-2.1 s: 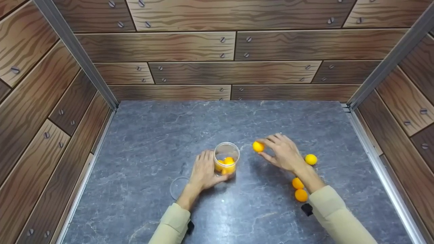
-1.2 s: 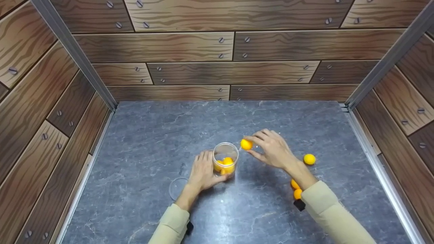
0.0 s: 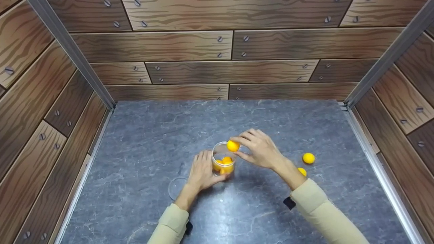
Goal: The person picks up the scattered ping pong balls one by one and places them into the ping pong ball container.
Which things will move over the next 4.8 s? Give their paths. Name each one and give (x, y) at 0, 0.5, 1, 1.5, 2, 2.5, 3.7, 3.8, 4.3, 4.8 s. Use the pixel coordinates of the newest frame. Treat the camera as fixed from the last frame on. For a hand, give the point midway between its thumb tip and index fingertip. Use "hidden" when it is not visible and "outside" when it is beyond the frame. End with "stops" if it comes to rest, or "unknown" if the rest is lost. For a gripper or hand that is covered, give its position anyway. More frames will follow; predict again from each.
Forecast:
orange ping pong ball: (233, 146) (229, 149) (226, 151) (223, 152) (220, 154) (218, 163) stops
right hand: (238, 150) (235, 153) (233, 155) (229, 155) (227, 155) (226, 156) (242, 158) (245, 157) (258, 155) (270, 159)

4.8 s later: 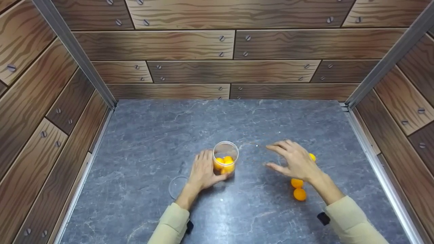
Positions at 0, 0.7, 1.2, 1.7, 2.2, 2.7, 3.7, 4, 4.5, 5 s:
right hand: (271, 159) (285, 162) (294, 162) (299, 159) (303, 157) (304, 155) (310, 158) stops

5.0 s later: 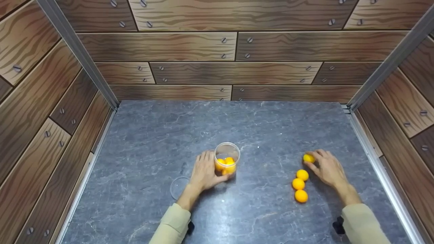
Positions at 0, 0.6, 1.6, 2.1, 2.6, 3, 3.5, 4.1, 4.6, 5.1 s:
orange ping pong ball: (309, 159) (302, 155) (292, 152) (286, 151) (276, 150) (269, 150) (260, 149) (246, 149) (237, 149) (232, 151)
right hand: (309, 160) (303, 158) (294, 155) (287, 154) (277, 154) (270, 154) (262, 152) (249, 152) (240, 154) (234, 154)

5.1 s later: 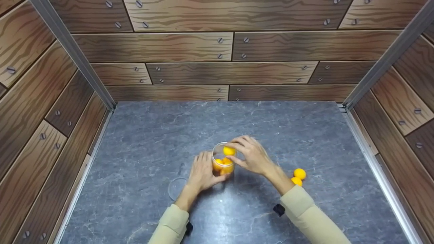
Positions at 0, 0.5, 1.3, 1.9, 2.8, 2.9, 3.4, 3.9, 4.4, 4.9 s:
right hand: (232, 154) (229, 154) (230, 154) (237, 155) (259, 159) (262, 159) (275, 161) (287, 163) (295, 165) (302, 166)

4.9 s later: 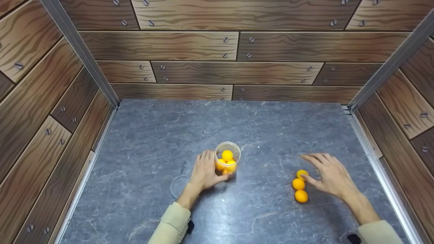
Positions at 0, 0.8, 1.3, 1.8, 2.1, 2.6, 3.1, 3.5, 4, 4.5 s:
orange ping pong ball: (302, 175) (302, 175) (302, 175) (302, 175) (302, 175) (303, 175) (303, 172) (301, 167) (297, 163) (290, 160)
right hand: (305, 168) (309, 175) (307, 177) (306, 178) (306, 177) (306, 176) (306, 174) (305, 170) (300, 166) (294, 163)

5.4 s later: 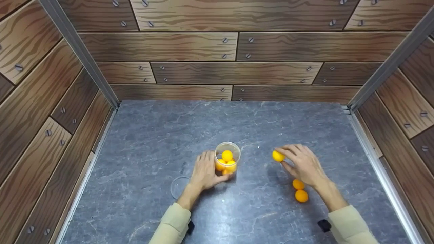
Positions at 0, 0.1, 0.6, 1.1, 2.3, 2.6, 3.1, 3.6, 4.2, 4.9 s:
orange ping pong ball: (279, 155) (277, 155) (270, 151) (263, 149) (237, 145) (233, 147) (228, 149) (223, 162) stops
right hand: (283, 159) (281, 158) (274, 155) (268, 152) (243, 149) (239, 151) (234, 153) (233, 153) (237, 151) (246, 155)

